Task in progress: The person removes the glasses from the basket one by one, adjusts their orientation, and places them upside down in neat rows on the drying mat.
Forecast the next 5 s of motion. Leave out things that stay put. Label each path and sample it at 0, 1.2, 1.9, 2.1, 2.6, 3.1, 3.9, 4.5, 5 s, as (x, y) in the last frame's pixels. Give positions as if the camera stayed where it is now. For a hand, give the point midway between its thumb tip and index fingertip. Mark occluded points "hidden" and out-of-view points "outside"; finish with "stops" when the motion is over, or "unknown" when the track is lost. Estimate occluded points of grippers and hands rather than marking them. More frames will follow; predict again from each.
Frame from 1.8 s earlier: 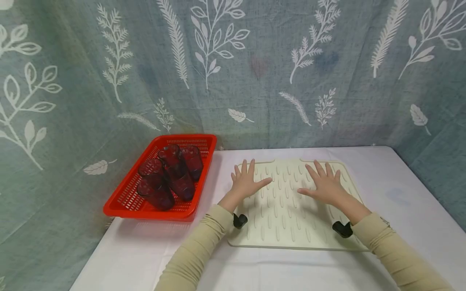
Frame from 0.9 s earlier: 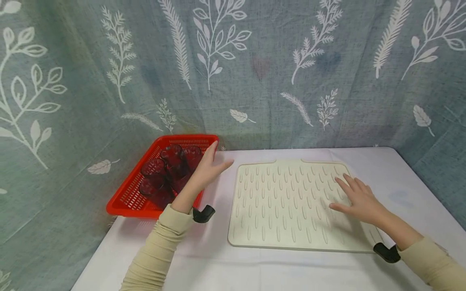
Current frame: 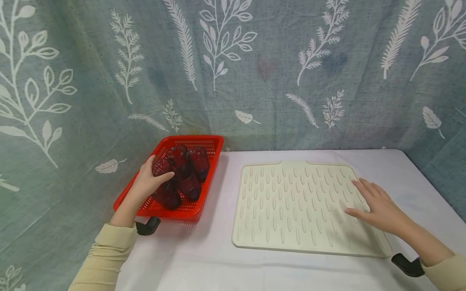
translucent blue glass: (165, 195) (164, 192) (162, 194) (159, 192) (155, 177) (155, 166) (190, 151) (216, 151) (238, 153)
left hand: (155, 163) (151, 184) (151, 184) (146, 181) (141, 168) (141, 156) (171, 140) (195, 142) (216, 148)

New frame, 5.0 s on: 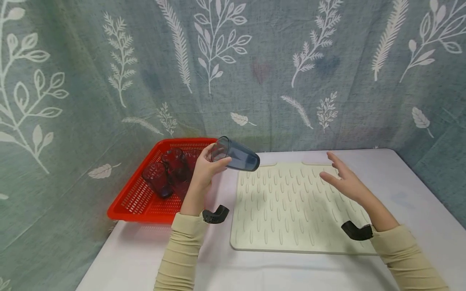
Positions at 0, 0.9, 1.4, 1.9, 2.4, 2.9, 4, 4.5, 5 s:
translucent blue glass: (235, 155) (270, 169) (278, 174) (282, 177) (282, 178) (285, 177) (308, 168) (318, 167) (327, 166)
left hand: (213, 150) (247, 164) (252, 170) (254, 175) (253, 176) (258, 179) (240, 177) (238, 174) (235, 173)
right hand: (314, 161) (297, 167) (289, 170) (285, 174) (283, 175) (290, 169) (310, 154) (315, 152) (321, 152)

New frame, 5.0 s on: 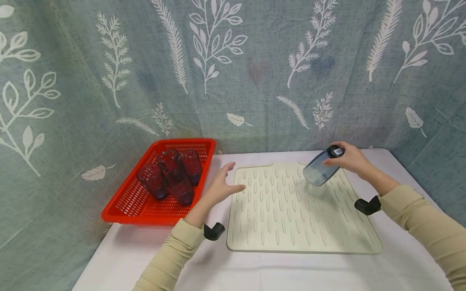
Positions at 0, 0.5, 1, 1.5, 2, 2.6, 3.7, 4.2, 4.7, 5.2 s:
left hand: (231, 174) (214, 169) (187, 169) (171, 173) (165, 173) (166, 175) (168, 179) (169, 179) (168, 180) (164, 175)
right hand: (317, 153) (322, 152) (321, 153) (321, 154) (321, 153) (325, 154) (330, 175) (325, 187) (321, 190) (319, 192)

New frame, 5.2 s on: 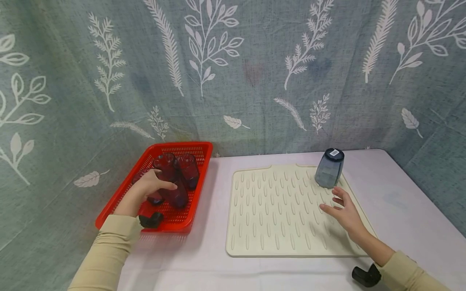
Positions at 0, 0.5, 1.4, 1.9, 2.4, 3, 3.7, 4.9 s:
translucent blue glass: (173, 189) (169, 175) (205, 162) (232, 163) (247, 169) (259, 177) (274, 188) (283, 191)
left hand: (161, 180) (157, 167) (187, 154) (211, 155) (224, 164) (234, 173) (246, 184) (256, 188)
right hand: (319, 195) (317, 195) (307, 192) (305, 188) (295, 183) (288, 183) (284, 184) (289, 187)

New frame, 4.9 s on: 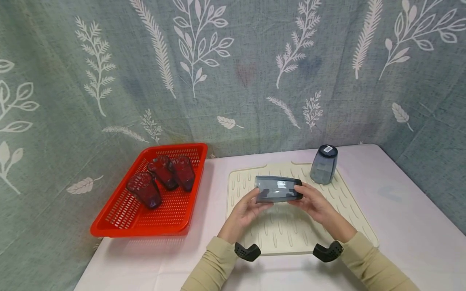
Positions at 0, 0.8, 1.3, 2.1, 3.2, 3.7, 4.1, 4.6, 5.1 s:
translucent blue glass: (278, 189) (290, 187) (304, 185) (318, 187) (336, 184) stops
left hand: (251, 188) (250, 188) (244, 186) (235, 184) (227, 184) (221, 182) (215, 179) (193, 169) (161, 163)
right hand: (283, 185) (297, 180) (312, 174) (323, 170) (329, 167) (326, 169) (327, 170) (328, 170) (334, 171)

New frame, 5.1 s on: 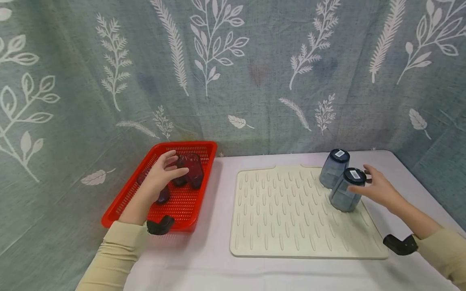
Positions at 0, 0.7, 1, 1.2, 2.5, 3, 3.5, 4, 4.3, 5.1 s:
translucent blue glass: (159, 190) (159, 190) (158, 185) (158, 185) (157, 184) (156, 180) (160, 166) (178, 155) (193, 153) (227, 160)
left hand: (172, 159) (147, 161) (145, 167) (144, 169) (149, 178) (142, 169) (144, 157) (158, 147) (171, 146) (202, 153)
right hand: (346, 175) (350, 186) (343, 192) (337, 197) (314, 208) (312, 208) (308, 204) (305, 200) (299, 196) (298, 187)

